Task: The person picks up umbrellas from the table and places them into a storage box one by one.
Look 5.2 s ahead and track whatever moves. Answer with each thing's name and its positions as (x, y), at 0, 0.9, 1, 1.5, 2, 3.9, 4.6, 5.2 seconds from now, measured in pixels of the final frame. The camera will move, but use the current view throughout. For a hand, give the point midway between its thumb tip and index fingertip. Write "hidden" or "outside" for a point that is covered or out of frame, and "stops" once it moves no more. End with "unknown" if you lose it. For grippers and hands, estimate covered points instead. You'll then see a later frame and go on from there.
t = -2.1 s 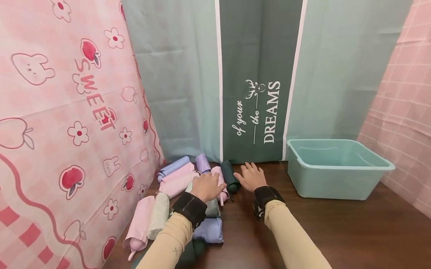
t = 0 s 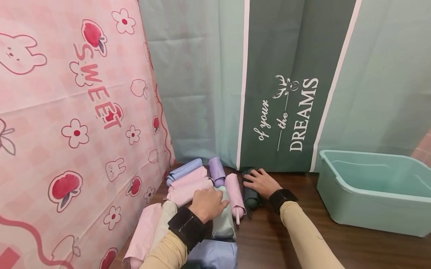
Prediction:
dark green folded umbrella: (251, 188) (288, 141) (299, 136) (334, 139) (343, 150) (339, 170) (338, 172) (337, 173)
left hand: (227, 205) (235, 201) (238, 201) (243, 200) (243, 198) (241, 198) (233, 190) (227, 186)
right hand: (255, 186) (301, 146) (314, 142) (344, 142) (350, 155) (355, 168) (321, 150) (291, 164)

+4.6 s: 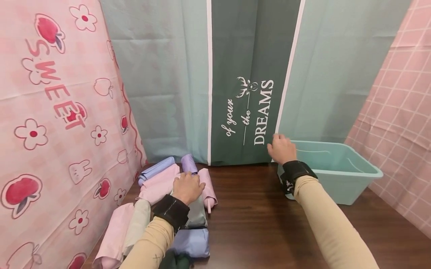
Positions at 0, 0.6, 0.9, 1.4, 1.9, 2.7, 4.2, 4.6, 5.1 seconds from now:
pink folded umbrella: (207, 188) (207, 188) (207, 188) (207, 188) (207, 188) (207, 188) (211, 189) (218, 191) (222, 189)
left hand: (203, 183) (197, 180) (194, 181) (193, 180) (193, 182) (191, 181) (190, 180) (192, 180) (197, 180)
right hand: (279, 142) (255, 157) (249, 166) (234, 176) (226, 176) (211, 186) (214, 187) (224, 187) (229, 185)

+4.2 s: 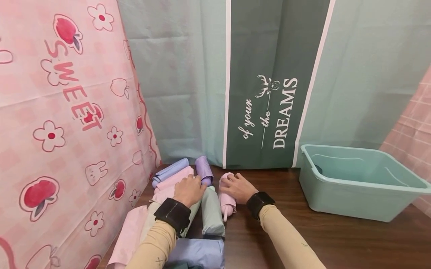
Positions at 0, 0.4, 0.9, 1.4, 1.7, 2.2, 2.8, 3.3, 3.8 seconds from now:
pink folded umbrella: (227, 194) (234, 197) (239, 195) (246, 191) (250, 187) (263, 172) (296, 144) (330, 139) (336, 142)
left hand: (205, 185) (208, 185) (212, 186) (217, 186) (220, 187) (223, 188) stops
right hand: (230, 192) (240, 193) (246, 191) (255, 189) (261, 185) (273, 174) (302, 147) (335, 141) (345, 147)

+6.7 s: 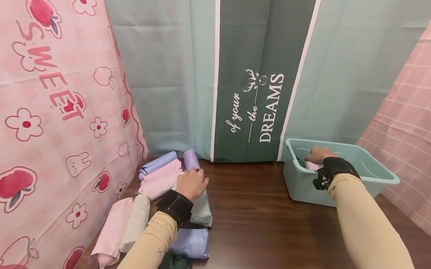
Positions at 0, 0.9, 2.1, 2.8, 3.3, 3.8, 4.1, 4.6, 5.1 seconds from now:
gray-green folded umbrella: (201, 208) (201, 208) (201, 208) (202, 205) (201, 204) (201, 205) (204, 202) (218, 190) (249, 175)
left hand: (207, 179) (203, 178) (204, 182) (200, 186) (195, 188) (195, 188) (194, 188) (197, 190) (204, 188)
right hand: (317, 159) (284, 150) (238, 182) (205, 199) (203, 201) (203, 202) (206, 200) (222, 189) (253, 174)

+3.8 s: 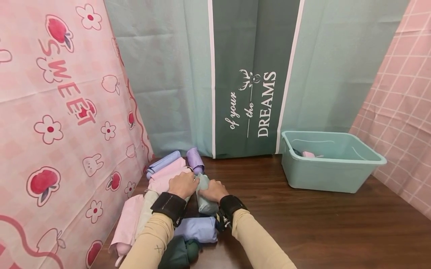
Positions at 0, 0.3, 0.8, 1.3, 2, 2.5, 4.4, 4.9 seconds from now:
gray-green folded umbrella: (206, 196) (208, 193) (221, 181) (248, 166) (275, 154) (292, 143) hidden hidden
left hand: (199, 181) (199, 181) (201, 182) (208, 181) (212, 180) (210, 179) (211, 173) (209, 175)
right hand: (208, 194) (210, 192) (224, 181) (252, 166) (280, 154) (298, 143) unknown

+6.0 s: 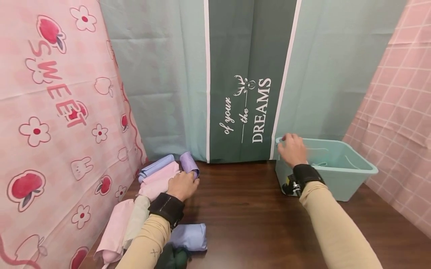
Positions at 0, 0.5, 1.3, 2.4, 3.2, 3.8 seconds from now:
pale mint folded umbrella: hidden (177, 203) (173, 204) (176, 200) (191, 188) (201, 186)
left hand: (198, 181) (183, 187) (178, 200) (175, 208) (186, 189) (202, 186)
right hand: (289, 143) (248, 163) (244, 171) (248, 173) (246, 174) (228, 178)

